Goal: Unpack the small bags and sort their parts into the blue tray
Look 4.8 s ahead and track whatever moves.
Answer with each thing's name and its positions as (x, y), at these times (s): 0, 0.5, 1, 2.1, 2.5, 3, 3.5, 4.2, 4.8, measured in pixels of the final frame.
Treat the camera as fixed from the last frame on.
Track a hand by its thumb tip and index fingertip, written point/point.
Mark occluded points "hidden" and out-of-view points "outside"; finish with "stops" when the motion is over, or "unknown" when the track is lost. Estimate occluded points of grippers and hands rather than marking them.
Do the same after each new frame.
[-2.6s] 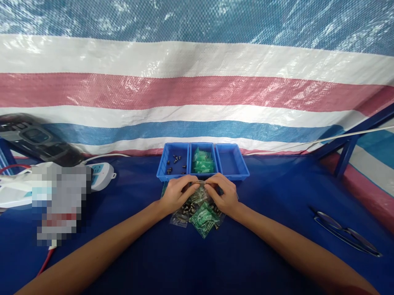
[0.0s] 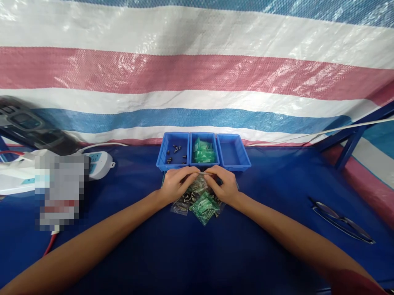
small clear plastic bag: (202, 175) (202, 175) (200, 175) (201, 174) (201, 174) (201, 173) (201, 172) (232, 136) (229, 150)
right hand: (207, 176)/(204, 175) (209, 175)/(202, 173) (206, 180)/(201, 172) (206, 177)/(202, 172) (206, 177)/(202, 173) (205, 175)/(201, 173) (207, 174)/(203, 173) (238, 139)/(236, 139) (213, 164)/(212, 167)

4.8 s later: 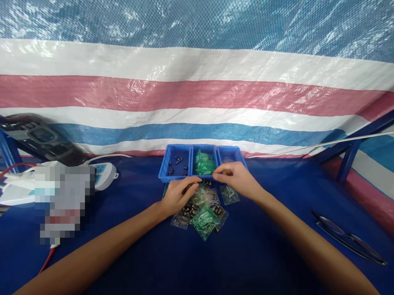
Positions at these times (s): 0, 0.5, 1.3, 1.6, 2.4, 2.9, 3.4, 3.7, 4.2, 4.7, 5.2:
small clear plastic bag: hidden hidden (204, 175) (201, 181) (201, 184) (204, 183) (203, 181) (204, 182) (204, 184) stops
left hand: (196, 186)/(201, 181) (196, 186)/(202, 181) (197, 186)/(199, 172) (197, 188)/(199, 187) (196, 186)/(200, 184) (200, 189)/(203, 185) (201, 189)/(201, 187) (200, 190)/(203, 186) (200, 191)/(204, 188) (201, 191)/(203, 192) (199, 188)/(202, 187)
right hand: (214, 176)/(213, 179) (215, 197)/(215, 191) (209, 180)/(213, 182) (205, 185)/(208, 185) (203, 189)/(202, 187) (207, 187)/(208, 190) (207, 187)/(209, 192) (209, 187)/(208, 189) (210, 187)/(207, 184) (208, 188)/(203, 186) (206, 190)/(204, 188)

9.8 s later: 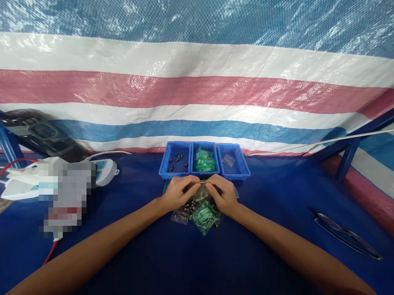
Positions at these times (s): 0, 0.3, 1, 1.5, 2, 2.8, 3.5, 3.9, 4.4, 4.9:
right hand: (209, 185)/(205, 189) (211, 183)/(208, 190) (215, 179)/(209, 185) (214, 181)/(209, 187) (213, 181)/(208, 186) (212, 182)/(206, 186) (205, 187)/(201, 187) stops

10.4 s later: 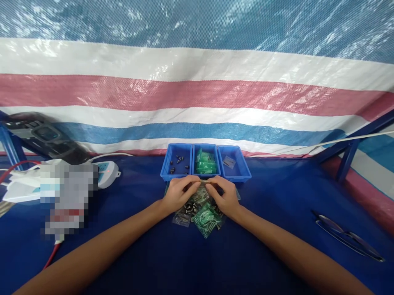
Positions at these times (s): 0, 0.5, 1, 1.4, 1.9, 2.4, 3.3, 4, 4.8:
small clear plastic bag: (203, 183) (203, 183) (203, 184) (204, 186) (206, 188) (203, 183) (229, 162) (231, 165) (231, 165)
small bag with green circuit board: (237, 194) (237, 194) (237, 194) (237, 194) (237, 194) (237, 194) (237, 194) (228, 191) (203, 177)
left hand: (198, 185)/(200, 183) (198, 185)/(201, 184) (198, 185)/(200, 184) (200, 185)/(202, 183) (202, 187)/(202, 187) (199, 185)/(200, 183) (196, 182)/(197, 174) (196, 182)/(198, 173) (197, 181)/(198, 168)
right hand: (208, 186)/(206, 186) (209, 186)/(205, 188) (209, 186)/(206, 186) (209, 187)/(206, 186) (212, 186)/(209, 186) (209, 185)/(206, 186) (232, 157)/(233, 159) (230, 202)/(234, 196) (205, 183)/(210, 187)

